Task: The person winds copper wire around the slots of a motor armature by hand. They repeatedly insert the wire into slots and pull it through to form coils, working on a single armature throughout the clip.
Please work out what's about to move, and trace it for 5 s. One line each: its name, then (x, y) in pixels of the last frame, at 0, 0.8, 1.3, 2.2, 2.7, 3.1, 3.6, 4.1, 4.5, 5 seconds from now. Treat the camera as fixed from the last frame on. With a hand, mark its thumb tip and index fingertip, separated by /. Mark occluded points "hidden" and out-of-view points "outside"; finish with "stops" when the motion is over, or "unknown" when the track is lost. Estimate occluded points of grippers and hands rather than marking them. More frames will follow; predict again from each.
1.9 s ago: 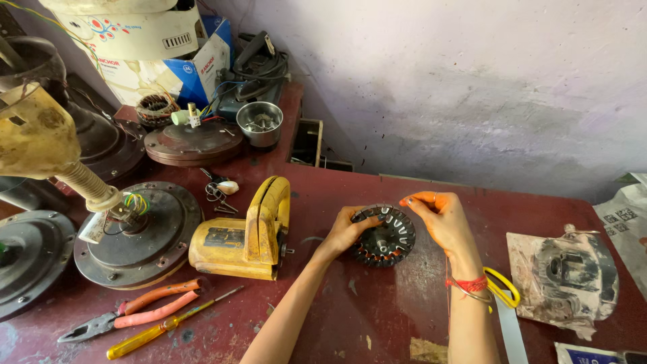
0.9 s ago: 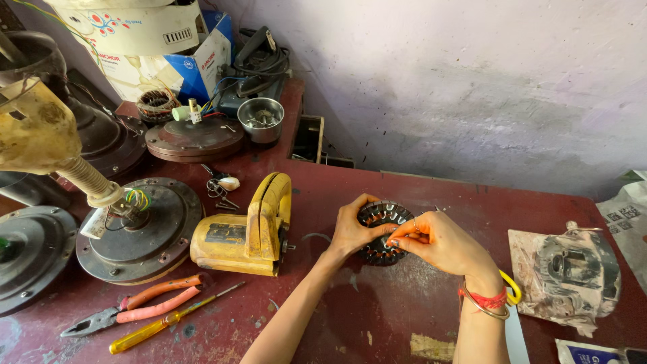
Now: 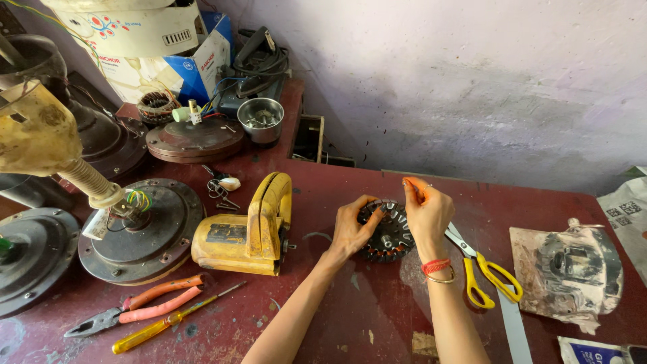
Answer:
thin copper wire: (403, 183) (400, 200) (399, 187) (381, 183) (385, 177) (383, 193) (410, 203) (407, 208) (392, 224) (393, 218)
left hand: (382, 210)/(380, 203) (378, 207)/(377, 204) (389, 220)/(383, 202) (382, 215)/(380, 203) (382, 213)/(380, 203) (381, 216)/(377, 208) (387, 225)/(386, 209) stops
right hand: (408, 181)/(410, 177) (402, 199)/(394, 202) (406, 190)/(403, 185) (383, 175)/(382, 169) (391, 174)/(392, 169) (386, 193)/(383, 189) (417, 206)/(412, 202) (412, 207)/(412, 204) (395, 225)/(399, 220) (397, 221)/(399, 215)

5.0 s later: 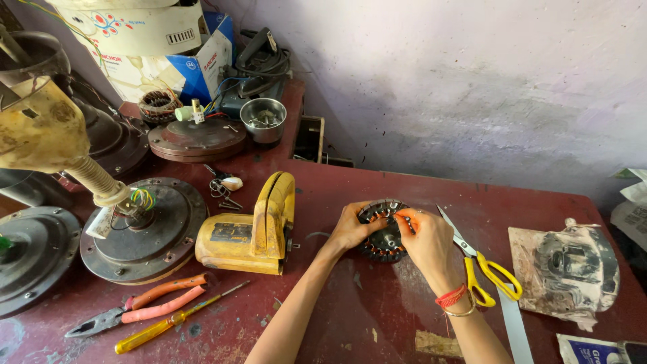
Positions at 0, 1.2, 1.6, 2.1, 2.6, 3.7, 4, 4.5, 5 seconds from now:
thin copper wire: (394, 215) (397, 275) (430, 230) (422, 182) (388, 159) (383, 160) (387, 187) (437, 170) (420, 204)
left hand: (386, 223)/(388, 207) (401, 230)/(389, 197) (388, 214)/(388, 196) (389, 213)/(389, 198) (390, 213)/(390, 197) (388, 217)/(381, 187) (388, 215)/(386, 202) (388, 218)/(387, 212) (385, 218)/(387, 214)
right hand: (399, 218)/(400, 213) (398, 281)/(402, 270) (439, 235)/(441, 230) (431, 183)/(430, 176) (397, 161)/(393, 154) (383, 159)/(389, 153) (388, 185)/(389, 181) (443, 169)/(448, 167) (426, 204)/(433, 203)

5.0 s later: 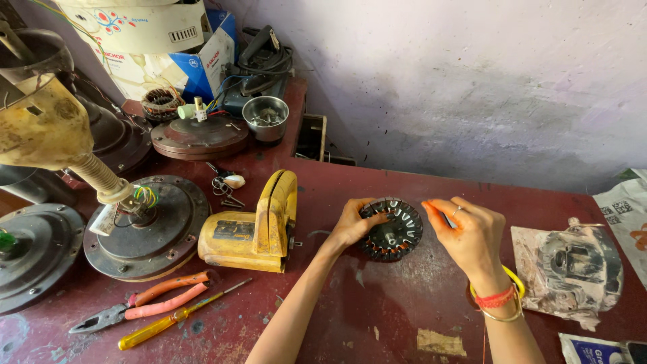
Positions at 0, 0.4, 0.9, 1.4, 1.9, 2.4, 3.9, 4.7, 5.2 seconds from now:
thin copper wire: (422, 203) (405, 243) (401, 242) (416, 209) (402, 172) (389, 168) (402, 210) (396, 238) (419, 244)
left hand: (386, 217)/(388, 212) (385, 215)/(388, 214) (399, 226)/(384, 201) (389, 211)/(384, 198) (391, 211)/(386, 205) (391, 211)/(384, 208) (393, 217)/(388, 201) (396, 218)/(384, 197) (387, 210)/(383, 196)
right hand: (428, 203)/(434, 202) (411, 247)/(412, 242) (406, 244)/(407, 238) (423, 213)/(422, 207) (408, 168)/(409, 165) (394, 168)/(394, 165) (408, 213)/(407, 208) (399, 243)/(401, 237) (426, 247)/(427, 243)

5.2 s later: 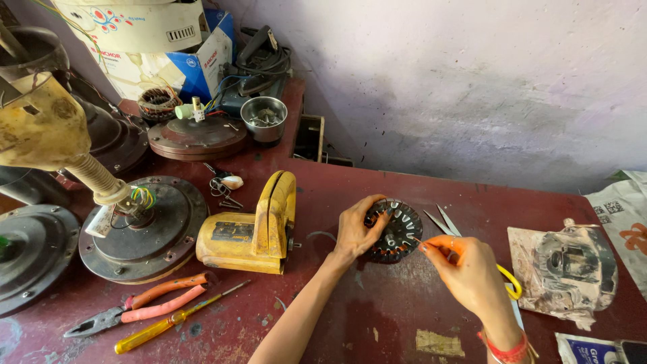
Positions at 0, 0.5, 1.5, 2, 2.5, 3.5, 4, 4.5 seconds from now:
thin copper wire: (420, 245) (421, 170) (378, 173) (416, 192) (418, 173) (395, 255) (393, 196) (387, 176)
left hand: (387, 212)/(383, 197) (385, 213)/(382, 198) (387, 212)/(381, 200) (389, 215)/(383, 205) (389, 216)/(380, 208) (390, 225)/(384, 212) (388, 214)/(382, 212) (390, 213)/(381, 212)
right hand: (426, 248)/(427, 244) (432, 167)/(434, 165) (381, 172)/(382, 168) (420, 191)/(423, 188) (423, 173)/(425, 170) (401, 259)/(398, 252) (397, 197)/(397, 192) (392, 175)/(392, 172)

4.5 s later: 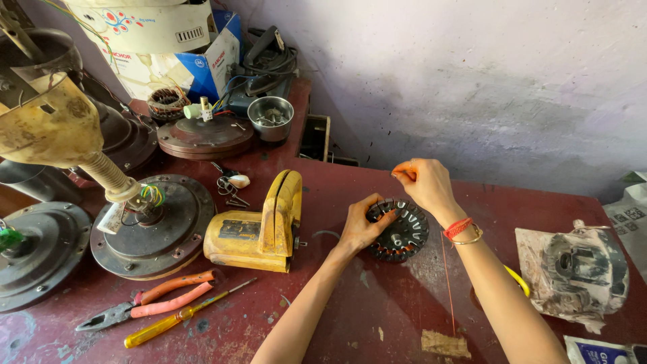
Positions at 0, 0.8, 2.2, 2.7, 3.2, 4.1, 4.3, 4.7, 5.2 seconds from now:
thin copper wire: (392, 175) (408, 196) (402, 221) (418, 251) (424, 257) (403, 143) (394, 147) (395, 194) (410, 198)
right hand: (397, 174)/(398, 171) (412, 200)/(409, 198) (406, 222)/(409, 217) (423, 255)/(427, 250) (432, 262)/(430, 257) (412, 135)/(412, 132) (398, 146)/(398, 142) (399, 193)/(399, 190) (411, 202)/(413, 197)

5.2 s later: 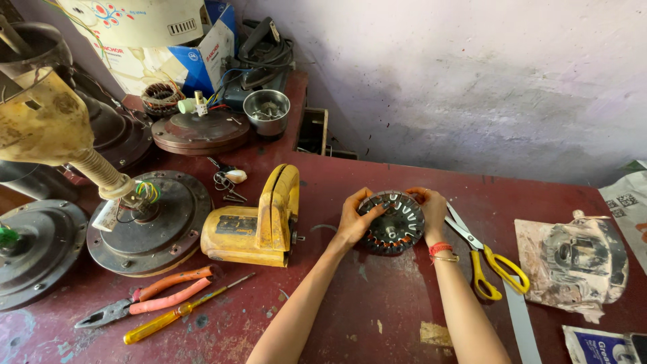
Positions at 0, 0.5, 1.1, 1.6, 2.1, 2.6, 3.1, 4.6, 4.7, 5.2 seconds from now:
thin copper wire: (407, 192) (409, 194) (410, 200) (412, 196) (411, 183) (403, 188) (403, 187) (393, 204) (396, 201) (392, 178)
left hand: (384, 206)/(378, 207) (381, 206)/(376, 209) (382, 204)/(376, 206) (384, 203)/(378, 206) (384, 203)/(380, 204) (383, 205)/(388, 200) (382, 204)/(385, 209) (394, 204)/(390, 198) (394, 204)/(391, 198) (393, 207)/(389, 205)
right hand: (408, 196)/(410, 191) (410, 200)/(411, 188) (404, 211)/(402, 202) (417, 203)/(414, 196) (417, 185)/(418, 181) (409, 187)/(413, 187) (407, 186)/(412, 185) (403, 209)/(400, 203) (405, 204)/(403, 198) (399, 181)/(396, 174)

